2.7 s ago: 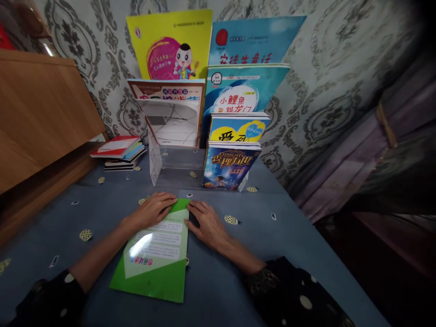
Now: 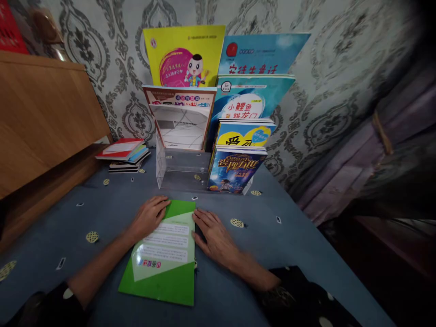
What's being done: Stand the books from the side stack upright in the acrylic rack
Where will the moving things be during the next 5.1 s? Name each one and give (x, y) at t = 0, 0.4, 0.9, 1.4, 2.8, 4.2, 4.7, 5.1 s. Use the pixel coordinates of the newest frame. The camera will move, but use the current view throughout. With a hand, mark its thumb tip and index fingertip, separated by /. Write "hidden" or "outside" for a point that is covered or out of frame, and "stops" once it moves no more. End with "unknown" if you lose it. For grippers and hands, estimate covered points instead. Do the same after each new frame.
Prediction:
left hand: (165, 207)/(172, 202) (165, 207)/(172, 201) (165, 206)/(171, 201) (180, 206)/(187, 201) (164, 216)/(175, 213) (161, 230)/(168, 217) (184, 212)/(186, 202) (200, 210)/(205, 203)
right hand: (194, 232)/(188, 216) (192, 238)/(187, 220) (186, 271)/(185, 239) (202, 282)/(197, 243) (199, 218)/(200, 204) (202, 219)/(203, 205) (206, 220)/(204, 210) (206, 221)/(202, 210)

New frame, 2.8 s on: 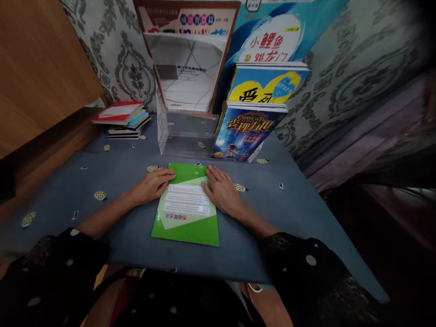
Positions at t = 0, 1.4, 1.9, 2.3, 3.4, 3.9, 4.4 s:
left hand: (167, 181)/(179, 178) (165, 192)/(171, 181) (188, 177)/(190, 169) (203, 176)/(209, 170) (210, 183)/(219, 179) (211, 199)/(220, 193) (210, 220)/(223, 213)
right hand: (202, 183)/(203, 171) (205, 183)/(206, 171) (209, 185)/(207, 176) (209, 186)/(206, 176) (214, 195)/(207, 185) (216, 212)/(208, 198) (217, 241)/(210, 221)

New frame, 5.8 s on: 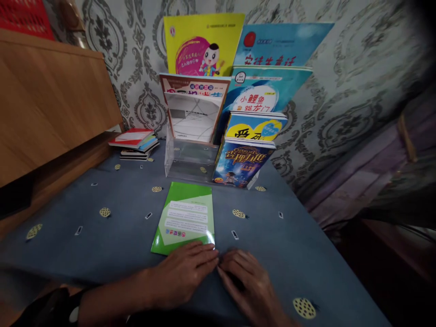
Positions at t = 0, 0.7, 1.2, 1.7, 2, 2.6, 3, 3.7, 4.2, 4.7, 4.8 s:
green picture book: (187, 216) (187, 216) (187, 216) (187, 216) (187, 216) (187, 216) (187, 216) (188, 218) (189, 222) (188, 233) (186, 236)
left hand: (202, 275)/(222, 261) (153, 270)/(173, 258) (159, 261)/(174, 251) (160, 259)/(172, 253) (170, 224)/(178, 216) (180, 190)/(184, 183) (181, 190)/(184, 183) (185, 200)/(192, 188) (188, 203)/(193, 187) (178, 218)/(190, 204) (179, 220)/(190, 205)
right hand: (222, 263)/(219, 273) (171, 270)/(162, 247) (160, 227)/(154, 212) (181, 196)/(182, 183) (200, 203)/(200, 190) (203, 204)/(201, 192) (203, 204)/(201, 192) (201, 206)/(202, 190) (202, 204)/(204, 189) (206, 227)/(200, 209) (206, 235)/(199, 216)

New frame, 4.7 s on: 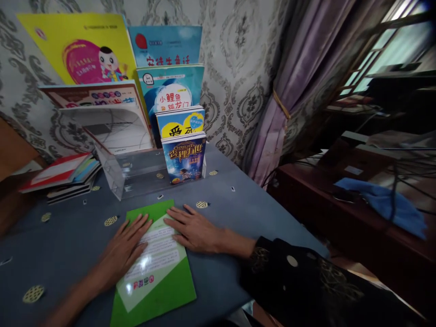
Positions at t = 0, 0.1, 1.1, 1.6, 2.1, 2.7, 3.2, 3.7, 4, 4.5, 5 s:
green picture book: (153, 257) (152, 262) (158, 283) (137, 272) (148, 194) (144, 203) (146, 200) (144, 191) (120, 131) (111, 108) (120, 119)
left hand: (144, 244)/(151, 221) (145, 245)/(152, 223) (150, 265)/(157, 237) (106, 241)/(142, 246) unknown
right hand: (173, 239)/(163, 221) (175, 246)/(164, 230) outside/(173, 305) (175, 264)/(163, 261) (167, 192)/(165, 193) (159, 194)/(160, 201) (160, 194)/(158, 199) (153, 189)/(155, 191) (131, 133)/(136, 138) (124, 105)/(134, 114) (131, 106)/(126, 95)

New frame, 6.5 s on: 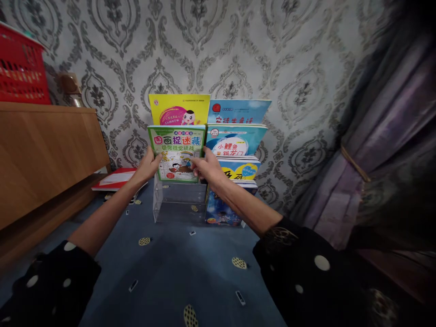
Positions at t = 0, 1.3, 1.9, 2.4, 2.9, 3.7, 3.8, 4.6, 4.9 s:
red picture book: (116, 179) (116, 179) (116, 179) (116, 179) (121, 175) (118, 190) (116, 200) (122, 268) (148, 306)
right hand: (191, 159)/(194, 146) (193, 165)/(193, 155) (194, 172)/(199, 154) (166, 271)/(156, 264) (167, 270)/(158, 266) (165, 267)/(157, 266) (165, 266)/(156, 266) (167, 262)/(157, 262) (168, 269)/(158, 268)

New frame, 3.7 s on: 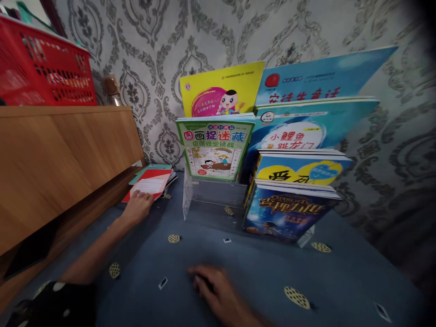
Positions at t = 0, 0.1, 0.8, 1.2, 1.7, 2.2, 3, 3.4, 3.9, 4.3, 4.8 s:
red picture book: (149, 185) (146, 196) (152, 266) (177, 326) outside outside outside stops
left hand: (150, 202)/(153, 203) (149, 217)/(153, 219) (150, 233)/(154, 220) (179, 261)/(186, 242) (198, 263)/(203, 250) (209, 271)/(212, 253) (230, 277)/(234, 258) (232, 279)/(236, 259) (253, 290)/(262, 274) (257, 302)/(271, 291) (256, 308)/(269, 295)
right hand: (195, 277)/(185, 271) (194, 276)/(184, 272) (198, 273)/(186, 268) (198, 281)/(187, 276) (222, 280)/(210, 266) (236, 285)/(223, 266) (246, 283)/(233, 265) (259, 273)/(245, 261) (265, 261)/(253, 245) (262, 264)/(250, 252) (261, 274)/(247, 259)

